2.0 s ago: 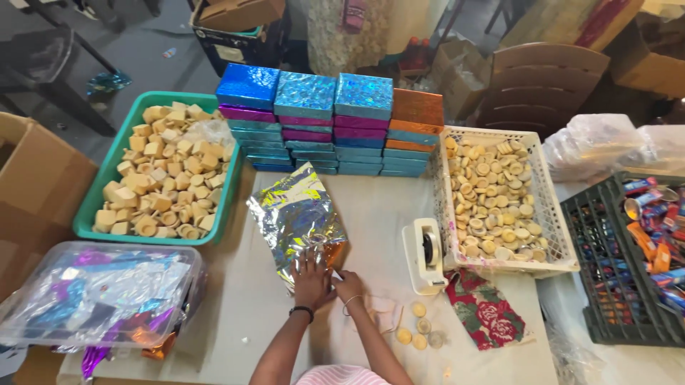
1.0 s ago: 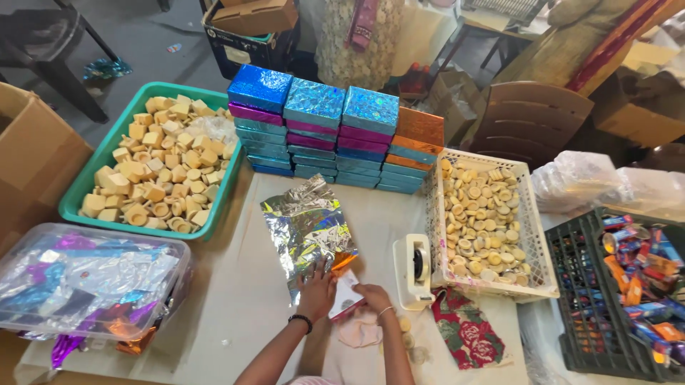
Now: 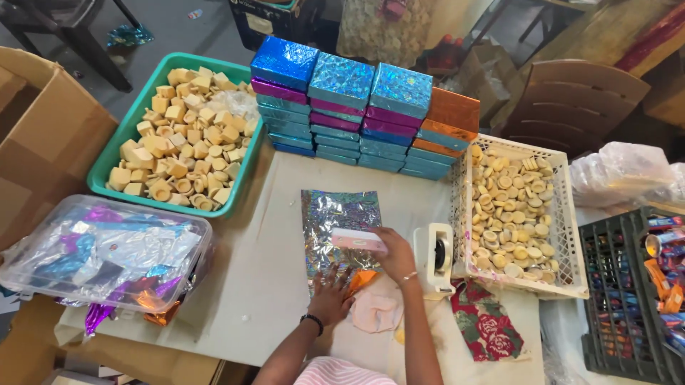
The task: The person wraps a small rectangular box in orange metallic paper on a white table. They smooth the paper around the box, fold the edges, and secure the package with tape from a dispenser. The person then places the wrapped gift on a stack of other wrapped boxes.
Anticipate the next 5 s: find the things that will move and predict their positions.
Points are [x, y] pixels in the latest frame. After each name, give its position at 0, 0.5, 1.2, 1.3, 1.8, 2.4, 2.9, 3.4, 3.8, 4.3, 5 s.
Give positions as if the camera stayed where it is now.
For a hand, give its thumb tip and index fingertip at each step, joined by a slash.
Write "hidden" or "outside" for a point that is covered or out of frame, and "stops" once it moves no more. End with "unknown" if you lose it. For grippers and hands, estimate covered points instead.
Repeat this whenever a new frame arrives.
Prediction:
left hand: [352, 300]/[353, 279] [348, 303]/[351, 293] [347, 318]/[358, 299] [345, 318]/[356, 300] [317, 308]/[319, 295] [317, 292]/[318, 285] [315, 235]/[316, 232] [315, 225]/[313, 218] [344, 235]/[339, 219] [338, 229]/[337, 230] [335, 217]/[347, 198]
right hand: [371, 253]/[370, 231] [365, 260]/[358, 249] [361, 262]/[357, 247] [362, 265]/[357, 249] [381, 294]/[371, 288] [383, 282]/[379, 276] [378, 230]/[379, 226] [380, 223]/[380, 232] [380, 219]/[384, 233] [352, 202]/[349, 181] [355, 215]/[352, 211]

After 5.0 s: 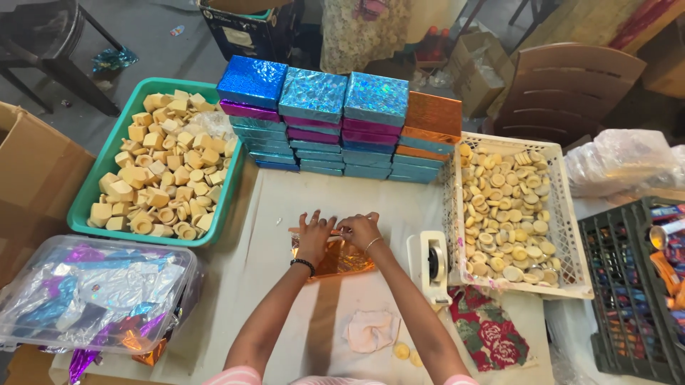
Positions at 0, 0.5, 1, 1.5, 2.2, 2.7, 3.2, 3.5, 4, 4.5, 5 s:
left hand: [323, 238]/[334, 217] [323, 241]/[327, 240] [326, 253]/[326, 257] [325, 248]/[326, 250] [329, 246]/[331, 247] [335, 250]/[334, 252] [344, 255]/[334, 248] [344, 264]/[332, 245] [329, 271]/[333, 246] stops
right hand: [343, 234]/[340, 230] [332, 276]/[336, 259] [316, 288]/[336, 249] [312, 287]/[335, 255] [315, 294]/[331, 255] [309, 288]/[331, 252] [322, 281]/[337, 251] [321, 295]/[336, 260] [367, 261]/[353, 246] [392, 280]/[377, 260] [449, 288]/[453, 287]

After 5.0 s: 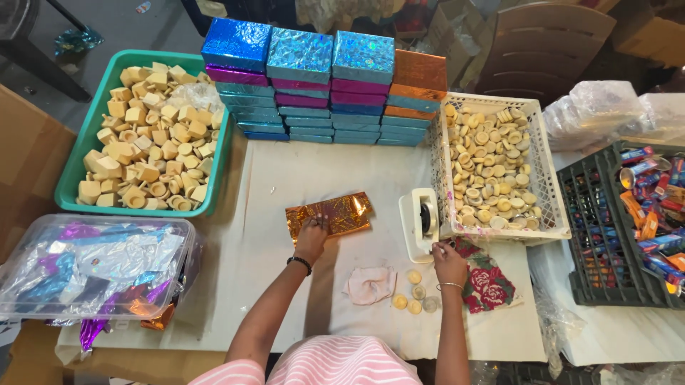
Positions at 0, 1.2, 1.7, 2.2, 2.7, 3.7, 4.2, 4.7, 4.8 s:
right hand: [434, 244]/[438, 244] [437, 236]/[443, 235] [435, 248]/[434, 246] [433, 250]/[431, 249] [432, 252]/[430, 253] [381, 253]/[403, 223] [340, 211]/[370, 189] stops

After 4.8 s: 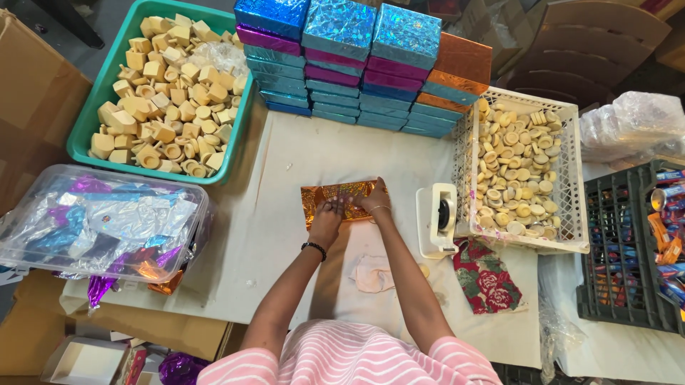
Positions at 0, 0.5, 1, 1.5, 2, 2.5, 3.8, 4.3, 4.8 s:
left hand: [331, 219]/[339, 198] [334, 219]/[342, 199] [324, 215]/[336, 202] [334, 207]/[320, 198] [345, 213]/[338, 192] [350, 199]/[347, 190] [361, 228]/[359, 202] [357, 233]/[358, 206] [353, 239]/[354, 211]
right hand: [351, 199]/[384, 177] [357, 211]/[382, 184] [352, 206]/[362, 186] [352, 207]/[358, 201] [367, 216]/[371, 192] [362, 200]/[366, 191] [392, 209]/[376, 194] [369, 217]/[373, 195] [372, 190]/[360, 192]

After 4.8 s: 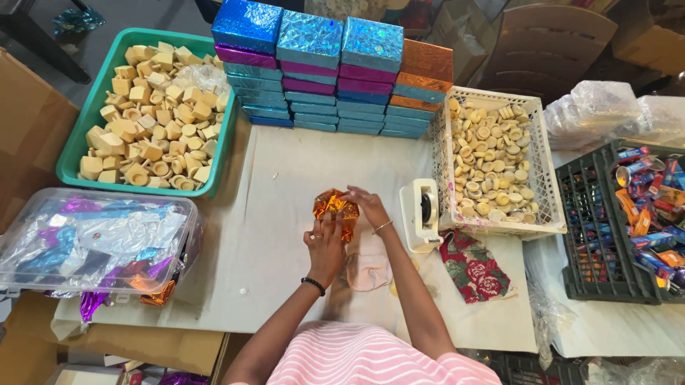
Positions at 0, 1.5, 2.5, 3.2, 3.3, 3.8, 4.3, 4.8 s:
left hand: [340, 241]/[338, 213] [305, 196]/[310, 191] [329, 206]/[326, 200] [325, 202]/[326, 197] [325, 199]/[328, 196] [330, 197]/[328, 197] [331, 205]/[330, 193] [334, 212]/[330, 189]
right hand: [353, 191]/[343, 195] [346, 206]/[343, 202] [343, 210]/[349, 184] [348, 205]/[346, 195] [350, 201]/[345, 194] [344, 198]/[343, 194] stops

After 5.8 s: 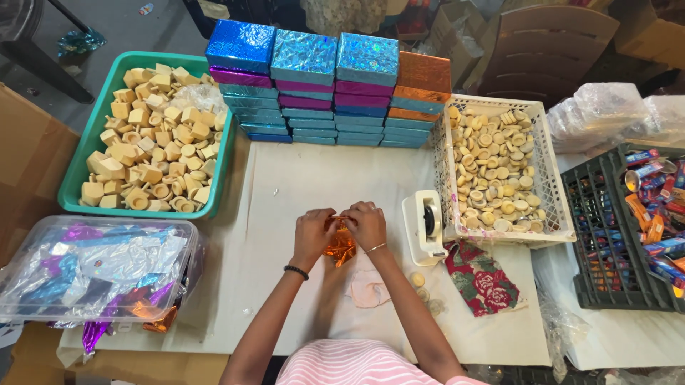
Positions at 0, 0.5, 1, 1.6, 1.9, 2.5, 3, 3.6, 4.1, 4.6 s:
right hand: [346, 220]/[343, 214] [350, 221]/[347, 216] [351, 230]/[347, 219] [445, 245]/[452, 237] [438, 242]/[438, 239] [442, 248]/[439, 245] [435, 255]/[436, 255] [443, 267]/[449, 267] [456, 281]/[466, 275] [409, 247]/[428, 229]

